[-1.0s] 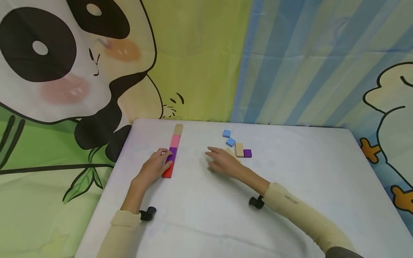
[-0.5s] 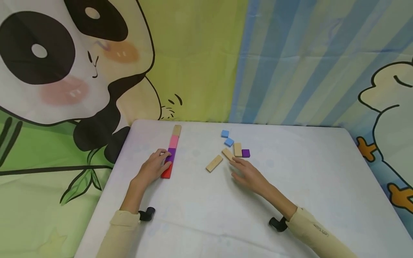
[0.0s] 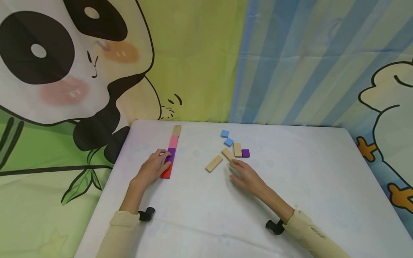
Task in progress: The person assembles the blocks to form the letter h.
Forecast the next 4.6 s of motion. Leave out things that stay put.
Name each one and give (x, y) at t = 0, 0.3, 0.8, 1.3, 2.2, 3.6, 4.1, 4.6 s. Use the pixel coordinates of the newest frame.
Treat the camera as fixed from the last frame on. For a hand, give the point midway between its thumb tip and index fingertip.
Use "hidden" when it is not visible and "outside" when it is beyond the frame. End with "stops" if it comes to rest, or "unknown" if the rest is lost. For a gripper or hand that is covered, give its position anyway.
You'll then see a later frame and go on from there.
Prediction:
long wooden block: (214, 163) (214, 163) (211, 163) (209, 163) (199, 169) stops
right hand: (229, 171) (222, 169) (209, 170) (206, 168) (197, 175) (199, 176) (199, 174) (221, 158)

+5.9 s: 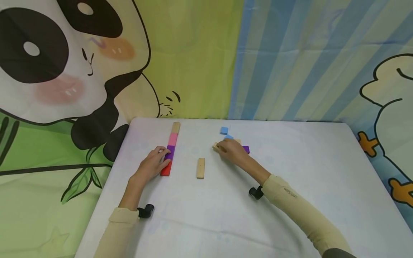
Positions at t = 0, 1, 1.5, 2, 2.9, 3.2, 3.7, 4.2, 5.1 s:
long wooden block: (216, 148) (210, 145) (210, 142) (217, 144) (213, 146) (209, 146) (203, 148) stops
right hand: (216, 149) (207, 143) (208, 143) (213, 144) (208, 145) (203, 146) (197, 147) (195, 151) (196, 153)

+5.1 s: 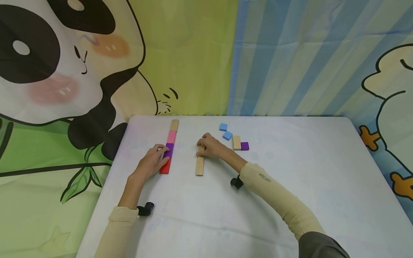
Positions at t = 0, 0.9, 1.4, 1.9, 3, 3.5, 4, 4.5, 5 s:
right hand: (195, 150) (196, 150) (209, 148) (225, 146) (234, 143) (233, 144) stops

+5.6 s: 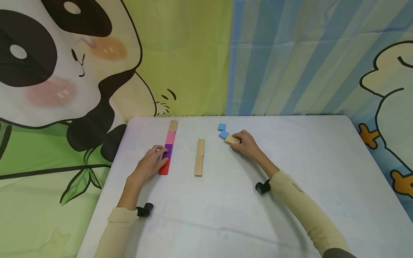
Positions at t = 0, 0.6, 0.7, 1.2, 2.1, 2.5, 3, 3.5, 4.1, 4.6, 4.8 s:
shorter wooden block: (232, 140) (230, 138) (228, 138) (208, 133) (184, 129) (181, 131) stops
right hand: (230, 141) (228, 138) (226, 138) (205, 135) (181, 130) (178, 130) (178, 132) (178, 132) (179, 132) (181, 129) (192, 131)

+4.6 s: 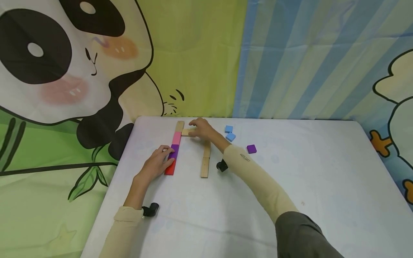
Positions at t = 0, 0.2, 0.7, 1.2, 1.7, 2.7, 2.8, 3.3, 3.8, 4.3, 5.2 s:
purple square block: (252, 149) (252, 149) (252, 149) (252, 149) (251, 149) (248, 144) (246, 143) (235, 138) (225, 134) (209, 132) (201, 133)
right hand: (188, 130) (200, 132) (246, 149) (253, 149) (249, 149) (246, 145) (245, 144) (233, 139) (223, 135) (207, 132) (199, 134)

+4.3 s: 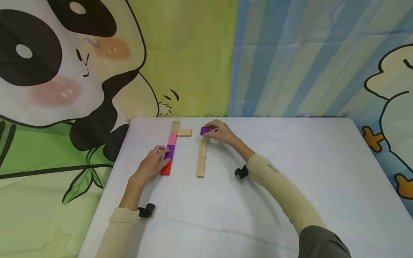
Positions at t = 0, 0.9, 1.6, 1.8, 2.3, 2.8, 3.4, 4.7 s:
purple square block: (205, 131) (197, 133) stops
right hand: (202, 132) (195, 133) (193, 134) (193, 134) (193, 134) (193, 128) (221, 130) (224, 136)

